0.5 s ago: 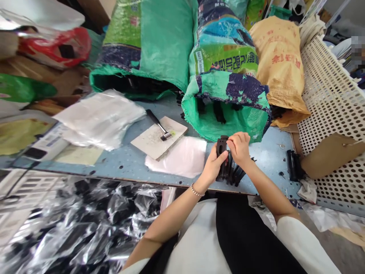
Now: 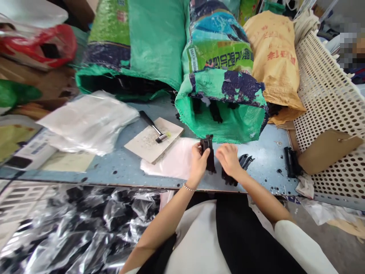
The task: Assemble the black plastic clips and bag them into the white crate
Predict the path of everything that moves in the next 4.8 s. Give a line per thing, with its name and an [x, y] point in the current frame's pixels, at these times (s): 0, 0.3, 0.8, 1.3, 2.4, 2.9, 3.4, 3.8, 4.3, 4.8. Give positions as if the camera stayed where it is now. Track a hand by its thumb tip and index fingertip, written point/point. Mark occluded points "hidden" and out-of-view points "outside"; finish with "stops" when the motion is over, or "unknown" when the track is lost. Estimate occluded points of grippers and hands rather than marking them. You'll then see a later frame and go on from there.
black plastic clip: [208, 154] [226, 168] [235, 166] stops
black plastic clip: hidden hidden [214, 145] [205, 151] [205, 152] [212, 164] [223, 165] stops
black plastic clip: hidden hidden hidden hidden hidden hidden [226, 116] [219, 156] [205, 162] [215, 165]
left hand: [209, 149]/[203, 143] [224, 161]/[220, 151] [219, 145]/[220, 146] [209, 144]/[211, 148] [207, 146]/[212, 151] [211, 157]/[207, 151] [214, 150]/[212, 143] [224, 158]/[222, 153] [210, 157]/[208, 159] [221, 160]/[216, 160]
right hand: [216, 151]/[215, 153] [211, 112]/[218, 108] [233, 147]/[227, 144] [214, 164]/[216, 165] [211, 177]/[214, 170] [223, 118]/[223, 116] [232, 121]/[230, 119] [235, 156]/[229, 148] [210, 178]/[212, 177] [246, 163]/[246, 154]

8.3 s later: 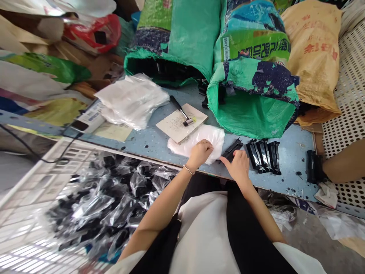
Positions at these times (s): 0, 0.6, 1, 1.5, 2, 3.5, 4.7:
black plastic clip: [268, 155] [268, 155] [268, 155] [268, 155] [268, 155] [268, 155] [252, 146]
black plastic clip: [256, 156] [256, 156] [256, 156] [256, 156] [245, 147] [226, 158] [91, 186]
black plastic clip: [231, 151] [233, 152] [228, 156] [217, 149] [109, 184] hidden hidden
small clear plastic bag: [208, 145] [208, 145] [207, 143] [214, 147] [116, 184] hidden hidden
small clear plastic bag: hidden hidden hidden hidden hidden [209, 143] [94, 184]
left hand: [211, 149]/[212, 152] [210, 149]/[210, 150] [201, 148]/[209, 141] [217, 171]/[232, 159] [116, 184]/[115, 181] [201, 149]/[210, 141] [98, 181]/[93, 186]
right hand: [223, 158]/[234, 155] [237, 158]/[231, 155] [233, 158]/[226, 161] [220, 162]/[219, 155] [245, 153]/[243, 144] [231, 162]/[225, 164] [252, 152]/[249, 142]

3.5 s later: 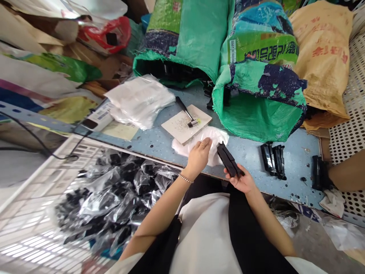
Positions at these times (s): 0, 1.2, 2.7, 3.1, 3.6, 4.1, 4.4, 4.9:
black plastic clip: [281, 162] [281, 162] [281, 162] [281, 162] [281, 162] [281, 162] [281, 162] [255, 157]
black plastic clip: [268, 159] [256, 150] [233, 157] [229, 162] [228, 158] [231, 155] [191, 175] hidden
black plastic clip: [229, 161] [98, 183] hidden hidden hidden hidden hidden hidden
small clear plastic bag: [212, 145] [100, 181] hidden hidden hidden hidden hidden hidden
small clear plastic bag: hidden hidden [210, 145] [213, 145] [218, 147] [227, 149] [193, 162] hidden
left hand: [204, 151]/[213, 143] [105, 179]/[99, 183] [206, 158]/[213, 155] [207, 156]/[214, 141] [216, 166]/[230, 152] [226, 179]/[237, 166] [186, 186]/[190, 178] [136, 176]/[133, 176]
right hand: [234, 164]/[228, 166] [255, 155]/[253, 145] [236, 157]/[224, 161] [235, 162]/[222, 169] [230, 156]/[225, 162] [226, 168]/[227, 157] [255, 159]/[255, 149] [259, 167]/[247, 165]

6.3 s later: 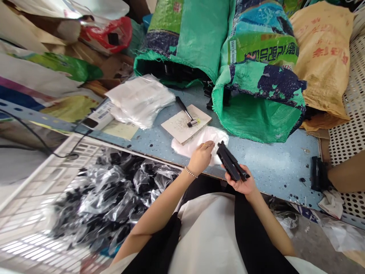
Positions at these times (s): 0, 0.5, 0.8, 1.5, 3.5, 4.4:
black plastic clip: [232, 162] [225, 164] [227, 165] [126, 188] hidden hidden
small clear plastic bag: [212, 145] [216, 150] [215, 147] [140, 184] hidden hidden
bagged black clips: hidden hidden hidden hidden [114, 166] [158, 189]
left hand: [207, 152]/[216, 144] [215, 170]/[229, 159] [209, 168]/[219, 156] [136, 186]/[142, 179] [119, 170]/[109, 166] [163, 191]/[162, 181]
right hand: [237, 164]/[223, 166] [231, 162]/[227, 165] [232, 162]/[221, 168] [224, 174]/[221, 170] [220, 167]/[222, 162] [155, 181]/[161, 182]

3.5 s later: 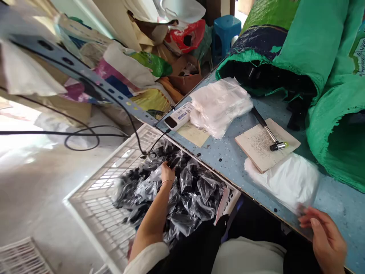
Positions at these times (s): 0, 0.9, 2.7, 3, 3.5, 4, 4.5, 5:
green and navy woven sack: [345, 110] [345, 110] [345, 110] [345, 110] outside [350, 127] [338, 124] [357, 129]
bagged black clips: [171, 162] [224, 219] hidden hidden hidden hidden hidden hidden
left hand: [175, 168]/[167, 161] [223, 218]/[224, 205] unknown
right hand: [311, 221]/[308, 211] [231, 216]/[230, 213] [322, 250]/[305, 235] outside outside outside outside/[358, 122] [355, 116]/[349, 119]

